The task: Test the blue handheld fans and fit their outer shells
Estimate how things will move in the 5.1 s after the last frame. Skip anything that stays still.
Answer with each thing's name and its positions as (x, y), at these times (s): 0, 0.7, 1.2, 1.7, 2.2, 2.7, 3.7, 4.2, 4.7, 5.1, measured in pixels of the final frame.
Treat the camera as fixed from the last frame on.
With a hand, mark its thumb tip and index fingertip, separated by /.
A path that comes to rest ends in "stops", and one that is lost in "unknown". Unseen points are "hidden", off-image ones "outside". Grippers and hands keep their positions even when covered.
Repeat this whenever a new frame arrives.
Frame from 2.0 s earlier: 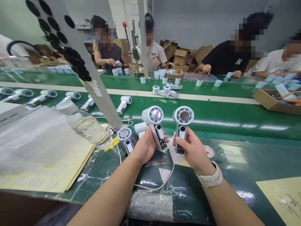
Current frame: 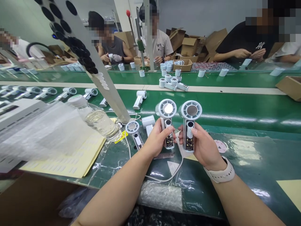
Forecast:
pale blue handheld fan: (167, 122) (167, 126) (173, 124) (173, 129) (176, 126) (177, 126) (173, 142) (127, 130) (156, 136) (166, 133)
pale blue handheld fan: (190, 124) (191, 125) (194, 125) (198, 129) (202, 125) (200, 127) (204, 141) (210, 137) (215, 132) (185, 140)
left hand: (175, 127)/(169, 123) (171, 122)/(167, 123) (172, 128)/(171, 121) (168, 122)/(180, 135) (176, 128)/(178, 121) (175, 130)/(170, 125) (184, 152)/(178, 131) (138, 134)/(150, 131) (158, 127)/(170, 123) (159, 122)/(178, 126)
right hand: (188, 126)/(183, 127) (196, 118)/(184, 128) (200, 121)/(187, 122) (203, 121)/(194, 130) (211, 121)/(200, 117) (201, 120)/(197, 115) (190, 147)/(195, 127) unknown

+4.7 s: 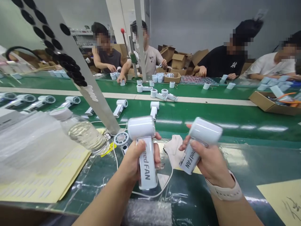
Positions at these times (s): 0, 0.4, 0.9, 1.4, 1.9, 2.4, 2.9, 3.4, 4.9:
pale blue handheld fan: (145, 149) (155, 146) (215, 121) (285, 146) hidden hidden hidden hidden hidden
pale blue handheld fan: (200, 143) (174, 151) (227, 123) (300, 146) hidden hidden hidden hidden hidden
pale blue handheld fan: (139, 135) (139, 135) (143, 140) (152, 142) (149, 135) (148, 136) (141, 131) (136, 134) (137, 139)
pale blue handheld fan: (154, 109) (154, 109) (154, 109) (154, 109) (148, 112) (86, 169) hidden (114, 140) (130, 134)
white charging cable: (155, 196) (155, 196) (155, 196) (155, 196) (155, 196) (155, 196) (155, 199) (150, 205) (148, 211)
left hand: (146, 141)/(159, 135) (148, 135)/(168, 138) (157, 133)/(151, 126) (157, 144)/(146, 126) (155, 130)/(152, 129) (140, 125)/(153, 131) (128, 127)/(148, 127) (119, 126)/(143, 134) (119, 137)/(146, 141)
right hand: (189, 140)/(189, 133) (174, 140)/(172, 132) (215, 135)/(234, 112) (277, 144)/(282, 133) (154, 121)/(156, 117) (170, 144)/(163, 143) (163, 154)/(162, 155) (151, 162)/(151, 168) (158, 153)/(160, 168)

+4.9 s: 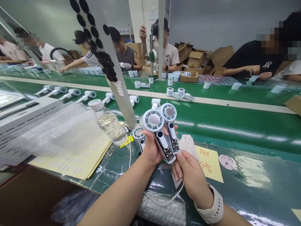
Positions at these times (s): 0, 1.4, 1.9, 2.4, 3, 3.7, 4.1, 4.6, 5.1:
pale blue handheld fan: (159, 134) (174, 131) (174, 130) (171, 129) (176, 130) (177, 135) (182, 136) stops
pale blue handheld fan: (171, 126) (203, 135) (203, 135) (201, 139) (204, 138) (204, 140) (204, 139) (212, 144) (212, 142)
white charging cable: (167, 203) (170, 192) stops
left hand: (145, 129)/(167, 137) (183, 144)/(180, 131) (183, 142)/(179, 129) (179, 136)/(175, 128) (183, 138)/(179, 132) (175, 131)/(174, 133) (182, 138)/(177, 131) (176, 130)/(185, 142) (180, 137)/(183, 132)
right hand: (177, 150)/(177, 166) (195, 145)/(191, 140) (194, 144)/(191, 141) (194, 142)/(190, 144) (195, 141)/(191, 142) (208, 133)/(192, 139) (208, 134)/(196, 135) (213, 137)/(203, 137) (216, 137)/(207, 134)

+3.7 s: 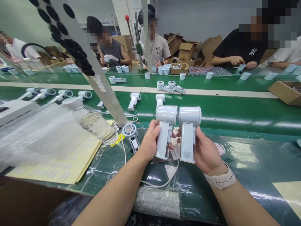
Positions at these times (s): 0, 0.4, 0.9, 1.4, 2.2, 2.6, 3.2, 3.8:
pale blue handheld fan: (165, 129) (169, 130) (166, 133) (168, 130) (172, 131) (173, 130) stops
pale blue handheld fan: (189, 131) (189, 130) (195, 135) (195, 132) (195, 132) (196, 133) (194, 133) (194, 132)
left hand: (162, 125)/(162, 127) (168, 132)/(165, 125) (161, 124)/(174, 135) (167, 131)/(172, 125) (170, 131)/(166, 128) (172, 133)/(167, 128) (173, 133)/(168, 127) (176, 133)/(169, 129)
right hand: (195, 124)/(180, 132) (195, 125)/(184, 127) (200, 127)/(191, 128) (202, 127)/(195, 124) (195, 124)/(190, 118) (198, 124)/(191, 120) (198, 125)/(192, 120) (196, 127)/(190, 121)

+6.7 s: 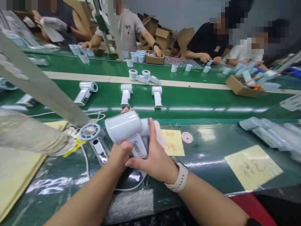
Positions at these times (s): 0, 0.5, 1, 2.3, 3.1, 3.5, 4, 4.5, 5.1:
pale blue handheld fan: (128, 133) (225, 123) (229, 122) (235, 129) stops
pale blue handheld fan: (146, 130) (240, 124) (247, 127) hidden hidden hidden hidden hidden hidden
pale blue handheld fan: (94, 140) (94, 140) (138, 132) (111, 127) (101, 130) (96, 132) (101, 133) (107, 125) (123, 119)
pale blue handheld fan: (157, 96) (157, 96) (157, 96) (139, 117) (129, 116) (128, 117) (131, 116) (133, 118) (160, 120)
white charging cable: (130, 189) (130, 189) (130, 189) (137, 193) (119, 224) (122, 214) (123, 217) (137, 201) (134, 194)
left hand: (129, 142)/(130, 111) (118, 117)/(108, 111) (143, 145)/(132, 125) (89, 118)/(123, 124) (67, 130)/(116, 129) (56, 127)/(109, 130) (57, 134)/(115, 134) (95, 122)/(117, 119) (119, 116)/(128, 122)
right hand: (123, 161)/(149, 116) (227, 130)/(239, 115) (216, 124)/(225, 113) (148, 142)/(146, 144) (123, 155)/(129, 164) (127, 151)/(134, 162) (129, 147)/(134, 160) (144, 139)/(147, 153) (148, 132)/(151, 127)

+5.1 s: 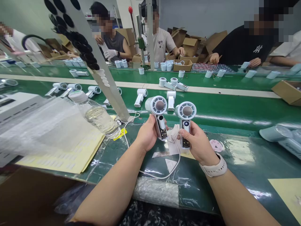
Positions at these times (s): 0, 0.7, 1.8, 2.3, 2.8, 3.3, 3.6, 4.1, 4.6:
pale blue handheld fan: (159, 116) (161, 117) (160, 118) (162, 119) (165, 124) (168, 123) (165, 127) (171, 125) (174, 126)
pale blue handheld fan: (186, 122) (185, 121) (184, 124) (185, 124) (188, 126) (189, 124) (192, 130) (194, 126) (194, 128)
left hand: (157, 112)/(161, 118) (169, 128)/(167, 118) (168, 127)/(164, 119) (169, 127)/(165, 119) (164, 119)/(161, 123) (171, 128)/(167, 119) (169, 122)/(170, 125) (172, 127)/(171, 116) (173, 127)/(172, 123)
right hand: (179, 128)/(180, 125) (182, 131)/(179, 123) (182, 128)/(178, 125) (182, 127)/(179, 125) (192, 119)/(182, 126) (195, 121)/(187, 122) (193, 123)/(186, 129) (202, 121)/(193, 119) (198, 123)/(191, 118)

